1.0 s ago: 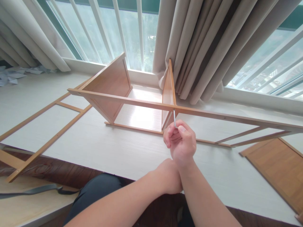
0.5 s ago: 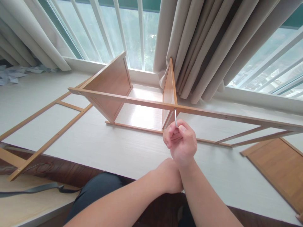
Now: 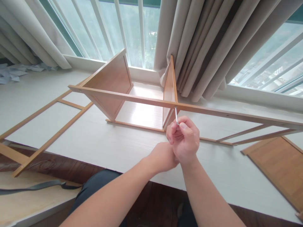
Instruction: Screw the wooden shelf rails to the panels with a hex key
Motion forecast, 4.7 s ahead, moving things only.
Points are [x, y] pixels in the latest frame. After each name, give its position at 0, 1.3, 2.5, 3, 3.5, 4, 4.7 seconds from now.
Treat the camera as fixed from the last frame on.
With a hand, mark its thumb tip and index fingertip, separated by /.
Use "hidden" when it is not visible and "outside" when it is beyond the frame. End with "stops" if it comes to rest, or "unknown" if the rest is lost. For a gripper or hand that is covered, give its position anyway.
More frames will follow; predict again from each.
left hand: [179, 155]/[179, 155] [179, 145]/[176, 120] [179, 143]/[177, 119] [177, 141]/[176, 119] stops

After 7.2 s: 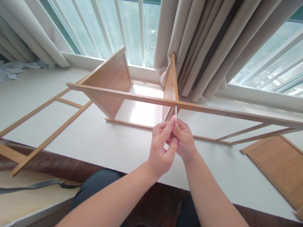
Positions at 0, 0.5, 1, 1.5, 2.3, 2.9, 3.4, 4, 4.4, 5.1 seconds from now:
left hand: [174, 138]/[176, 117] [174, 138]/[176, 117] [173, 138]/[175, 117] [172, 137]/[175, 117] [173, 136]/[174, 116] [171, 135]/[175, 116] stops

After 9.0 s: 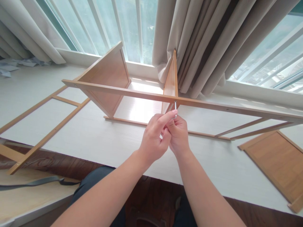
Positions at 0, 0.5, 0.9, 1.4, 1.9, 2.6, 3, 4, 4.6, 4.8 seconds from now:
left hand: [168, 128]/[178, 113] [166, 128]/[177, 113] [168, 129]/[175, 112] [169, 134]/[169, 113] [173, 141]/[168, 116] [175, 143]/[168, 117] [178, 148]/[169, 119] [182, 157]/[169, 119] stops
right hand: [166, 116]/[166, 127] [165, 116]/[164, 127] [166, 116]/[165, 127] [166, 116]/[167, 127] [169, 118]/[178, 120] [173, 119]/[175, 115] stops

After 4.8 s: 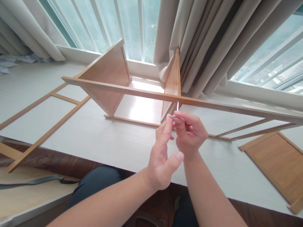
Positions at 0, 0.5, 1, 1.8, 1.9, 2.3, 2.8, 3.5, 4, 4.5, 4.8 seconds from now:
left hand: [183, 156]/[172, 118] [182, 155]/[171, 117] [181, 152]/[173, 116] [179, 152]/[171, 118] [178, 152]/[171, 118] [177, 152]/[172, 119] [177, 150]/[172, 118] [177, 149]/[173, 118] [178, 149]/[175, 118] [176, 147]/[173, 119] [175, 146]/[173, 118]

